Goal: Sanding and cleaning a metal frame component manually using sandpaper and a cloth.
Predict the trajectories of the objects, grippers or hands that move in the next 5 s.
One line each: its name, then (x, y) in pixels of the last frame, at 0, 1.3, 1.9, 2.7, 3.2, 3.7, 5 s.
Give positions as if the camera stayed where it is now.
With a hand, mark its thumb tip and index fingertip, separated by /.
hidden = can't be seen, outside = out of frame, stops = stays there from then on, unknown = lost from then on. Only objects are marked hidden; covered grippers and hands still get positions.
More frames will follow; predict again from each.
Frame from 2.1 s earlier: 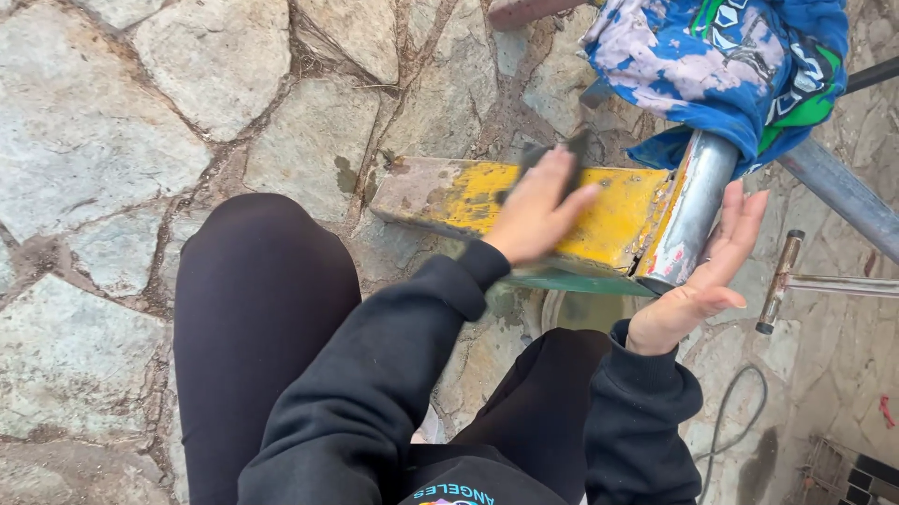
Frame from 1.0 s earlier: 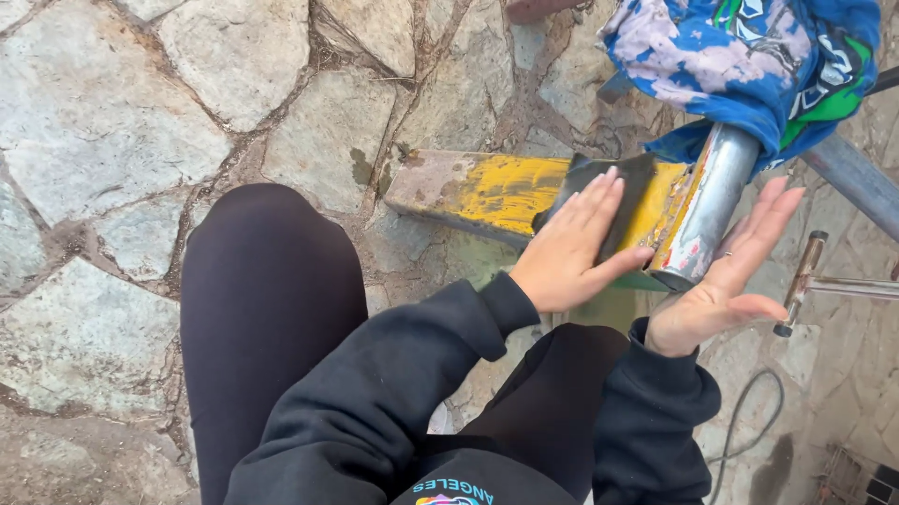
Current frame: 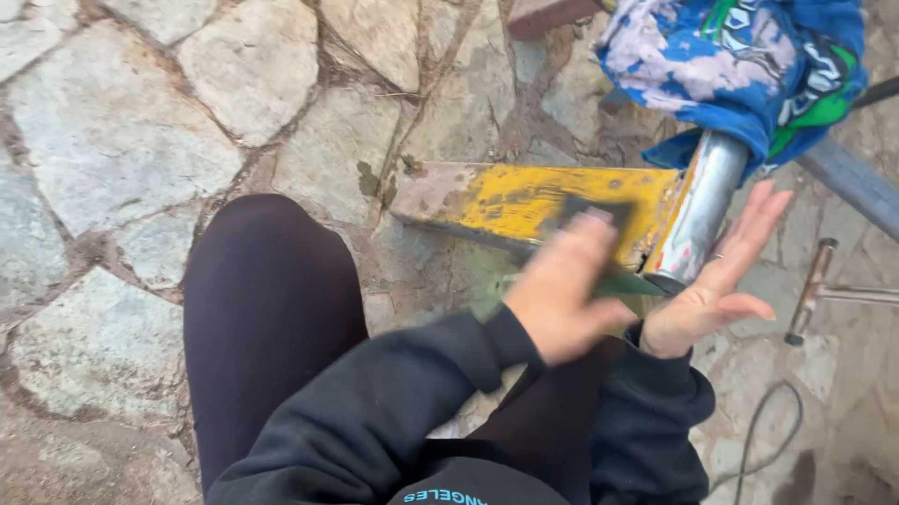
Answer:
dark sandpaper piece: (586, 233) (593, 240) (594, 227) (584, 205) (640, 203) (582, 209) (487, 194)
left hand: (629, 318)/(608, 227) (646, 320)/(615, 223) (640, 288)/(621, 214) (625, 247)/(602, 190) (697, 259)/(669, 180) (639, 261)/(602, 188) (547, 200)/(501, 168)
right hand: (763, 313)/(784, 198) (753, 310)/(785, 197) (753, 305)/(793, 199) (755, 302)/(793, 199) (763, 325)/(805, 209) (772, 314)/(803, 198) (765, 309)/(795, 195)

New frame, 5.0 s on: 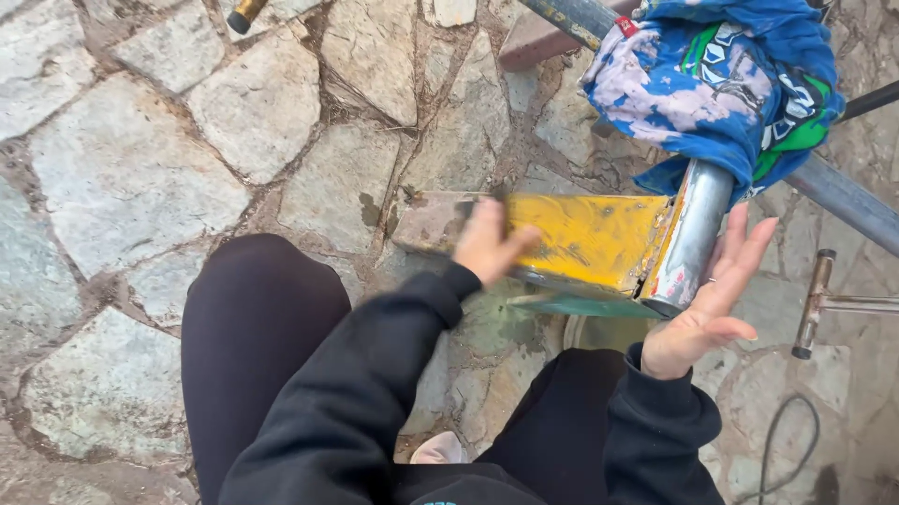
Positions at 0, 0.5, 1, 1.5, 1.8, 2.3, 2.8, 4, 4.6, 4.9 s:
dark sandpaper piece: (482, 224) (570, 237) (584, 239) (514, 238) (512, 242) (582, 255) (513, 228) (583, 208) (540, 211) (525, 216)
left hand: (539, 229)/(495, 199) (611, 284)/(585, 223) (658, 307)/(608, 221) (563, 272)/(539, 238) (561, 284)/(527, 229) (624, 328)/(607, 249) (547, 256)/(524, 213) (628, 248)/(605, 186) (592, 245)/(563, 190) (576, 238)/(551, 193)

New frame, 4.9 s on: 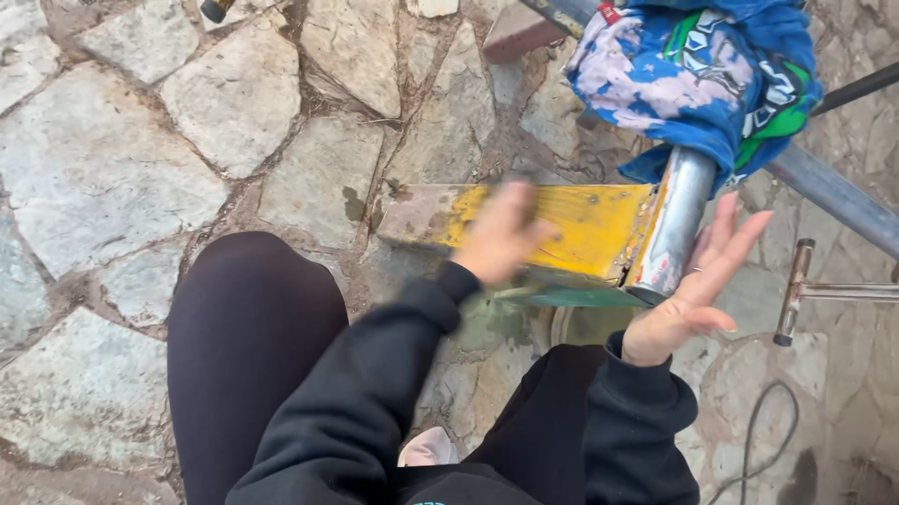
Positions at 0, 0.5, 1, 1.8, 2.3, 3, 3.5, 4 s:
dark sandpaper piece: (508, 208) (540, 218) (539, 196) (610, 228) (563, 236) (552, 227) (507, 214) (504, 209)
left hand: (560, 229)/(534, 185) (592, 258)/(566, 203) (586, 210)/(554, 174) (660, 294)/(631, 210) (624, 301)/(584, 222) (598, 298)/(567, 220) (551, 239)/(519, 195) (552, 233)/(527, 191)
right hand: (728, 330)/(763, 217) (742, 326)/(758, 216) (746, 325)/(761, 212) (747, 323)/(758, 214) (749, 332)/(768, 222) (737, 318)/(762, 213) (735, 322)/(768, 219) (729, 316)/(764, 212)

